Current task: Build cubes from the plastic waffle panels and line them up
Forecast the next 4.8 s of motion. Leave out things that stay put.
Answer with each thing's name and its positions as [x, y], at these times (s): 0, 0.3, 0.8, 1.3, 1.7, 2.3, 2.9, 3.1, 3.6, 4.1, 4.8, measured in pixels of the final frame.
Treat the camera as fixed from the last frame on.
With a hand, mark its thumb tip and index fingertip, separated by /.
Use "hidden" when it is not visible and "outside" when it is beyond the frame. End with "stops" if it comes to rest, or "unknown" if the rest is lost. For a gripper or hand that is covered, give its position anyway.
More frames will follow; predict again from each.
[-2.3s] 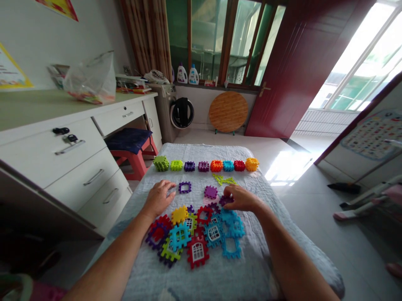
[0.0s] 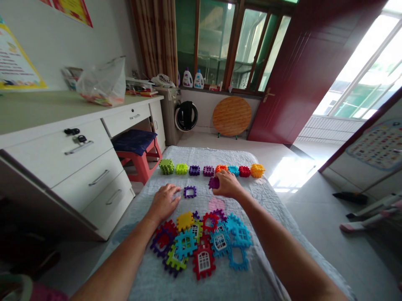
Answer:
solid magenta waffle panel: [214, 183] [208, 167] [207, 168] [209, 170] [209, 170] [209, 170] hidden hidden hidden hidden hidden
magenta waffle panel: [214, 181] [208, 166] [207, 167] [209, 168] [209, 168] [209, 168] hidden hidden hidden hidden hidden
magenta open frame panel: [220, 215] [220, 215] [220, 215] [220, 215] [216, 207] [218, 207] [215, 195] stops
blue panel with white window: [220, 242] [220, 242] [220, 242] [220, 242] [220, 242] [220, 242] [214, 219] [214, 212] [216, 209] [218, 206] [220, 204]
blue four-pane panel: [185, 244] [185, 244] [185, 244] [185, 244] [185, 244] hidden hidden hidden [175, 222] [192, 208] [195, 203]
blue waffle panel: [240, 232] [240, 232] [240, 232] [240, 232] [240, 232] [240, 232] [234, 224] [234, 201] [238, 200] stops
blue open frame panel: [238, 257] [238, 257] [238, 257] [238, 257] [238, 257] [238, 257] [236, 235] [232, 214] [239, 209] stops
red panel with white window: [203, 261] [203, 261] [203, 261] [203, 261] [203, 261] [206, 264] [198, 246] [195, 240] [190, 228] [208, 222] [208, 222]
red arched frame panel: [210, 222] [210, 222] [210, 222] [210, 222] [210, 222] [210, 222] [205, 209] hidden hidden hidden hidden
yellow waffle panel: [185, 221] [185, 221] [185, 221] [185, 221] [185, 221] [185, 221] [180, 209] [176, 207] [172, 208] [184, 200] [187, 204]
lime panel with white window: [176, 258] [176, 258] [176, 258] [176, 258] [176, 258] hidden hidden hidden [170, 235] [190, 220] [192, 217]
purple open frame panel: [162, 242] [162, 242] [162, 242] [162, 242] [162, 242] [162, 242] [154, 234] [148, 236] hidden hidden [166, 242]
red waffle panel: [168, 232] [168, 232] [168, 232] [168, 232] [168, 232] [168, 232] [157, 224] [152, 226] [164, 225] [175, 224] [173, 231]
purple open frame panel: [172, 268] [172, 268] [172, 268] [172, 268] [172, 268] hidden hidden hidden [169, 247] [189, 231] [190, 227]
left hand: [179, 196]/[181, 191] [179, 197]/[181, 191] [179, 197]/[181, 191] [179, 197]/[181, 191] [179, 192]/[181, 189] [213, 294]/[226, 239] [203, 239]/[214, 223] [199, 232]/[208, 214] [175, 258]/[179, 213] [186, 228]/[189, 207] [196, 212]/[195, 196]
right hand: [213, 191]/[216, 181] [209, 173]/[211, 165] [209, 174]/[209, 166] [225, 208]/[220, 200] [221, 203]/[219, 203] [224, 211]/[222, 202] [235, 246]/[226, 219] [232, 219]/[226, 207] [201, 243]/[192, 221] [218, 206]/[214, 201] [228, 202]/[224, 188]

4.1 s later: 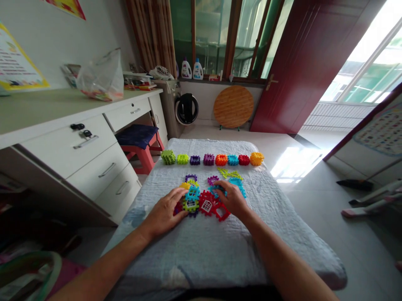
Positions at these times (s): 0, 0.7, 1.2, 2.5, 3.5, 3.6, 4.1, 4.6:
blue panel with white window: [217, 191] [220, 190] [221, 188] [194, 190] [234, 157] stops
blue four-pane panel: [192, 194] [196, 190] [194, 191] [192, 194] [234, 159] stops
yellow waffle panel: [185, 186] [188, 190] [184, 189] hidden [177, 187] stops
left hand: [187, 210]/[189, 192] [196, 197]/[196, 183] [194, 193]/[192, 183] [180, 181]/[183, 181] [181, 183]/[183, 182] stops
right hand: [216, 190]/[213, 186] [227, 187]/[222, 175] [223, 193]/[220, 177] [198, 197]/[188, 181] [238, 161]/[234, 148] [238, 161]/[233, 149] [236, 163]/[231, 148] [235, 163]/[228, 149]

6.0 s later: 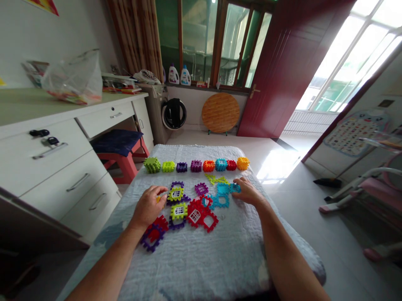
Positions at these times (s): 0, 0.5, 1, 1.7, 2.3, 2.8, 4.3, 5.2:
blue waffle panel: [234, 188] [231, 191] [232, 190] [234, 190] [234, 190] [231, 169] [221, 162] [221, 162]
solid blue waffle panel: [222, 189] [222, 189] [221, 191] [239, 179] [235, 186] [231, 167] [221, 160] [221, 160]
blue arched frame panel: [210, 201] [210, 201] [210, 201] [210, 201] [210, 201] [210, 201] [210, 201] [219, 189]
right hand: [234, 194]/[232, 184] [230, 192]/[226, 192] [226, 185]/[223, 185] [236, 184]/[235, 173] [234, 194]/[232, 181] [232, 174]/[229, 159] [221, 194]/[216, 184] [223, 184]/[224, 193]

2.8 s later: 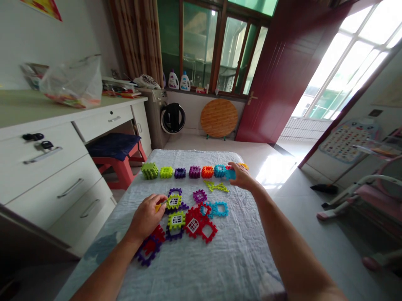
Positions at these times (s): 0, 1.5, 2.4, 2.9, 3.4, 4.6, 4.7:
blue waffle panel: [230, 176] [220, 168] stops
solid blue waffle panel: [230, 173] [220, 166] stops
blue arched frame panel: [208, 210] [208, 210] [218, 196] [219, 200] [223, 197] [232, 200] [229, 203]
right hand: [231, 180]/[228, 165] [220, 202]/[215, 191] [223, 191]/[223, 200] [222, 197]/[221, 194] [223, 205]/[219, 193] [231, 206]/[228, 194] [227, 213]/[223, 199]

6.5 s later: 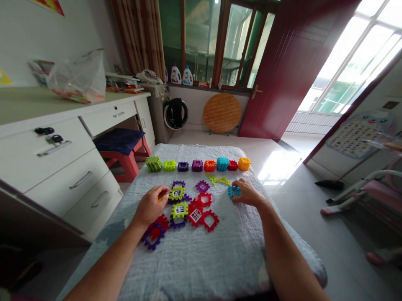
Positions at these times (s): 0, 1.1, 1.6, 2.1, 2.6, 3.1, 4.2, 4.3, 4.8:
blue open frame panel: [234, 193] [222, 160] [222, 160] [221, 160] [222, 160] [222, 160] hidden hidden hidden
blue arched frame panel: [234, 191] [223, 158] stops
lime panel with white window: [177, 193] [177, 193] [177, 193] [177, 193] [176, 193] [176, 188] [165, 185] [165, 185] [162, 183]
left hand: [168, 194]/[169, 192] [168, 193]/[170, 191] [168, 193]/[170, 191] [167, 194]/[169, 192] [174, 200]/[174, 189] [177, 192]/[175, 187] [161, 182]/[161, 184] [160, 182]/[161, 182] [177, 201]/[177, 192]
right hand: [234, 198]/[232, 188] [225, 163]/[221, 156] [226, 167]/[220, 157] [224, 171]/[220, 156] [210, 196]/[206, 194] stops

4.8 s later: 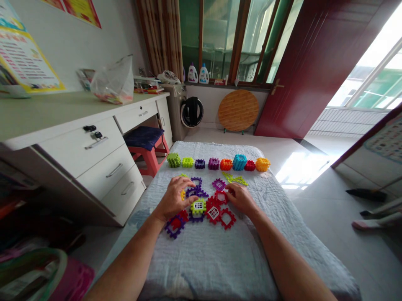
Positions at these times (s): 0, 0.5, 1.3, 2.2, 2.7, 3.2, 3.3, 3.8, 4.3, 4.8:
lime panel with white window: [183, 176] [183, 176] [183, 176] [188, 169] [188, 159] stops
lime panel with white window: [199, 206] [199, 205] [182, 173] [188, 166] [188, 157] stops
left hand: [196, 196]/[195, 188] [202, 213]/[204, 197] [185, 177]/[179, 170] [190, 175]/[186, 166] [187, 163]/[189, 155] [188, 167]/[189, 160] [186, 167]/[189, 159] [191, 180]/[200, 178] [193, 179]/[199, 177] [194, 200]/[197, 192]

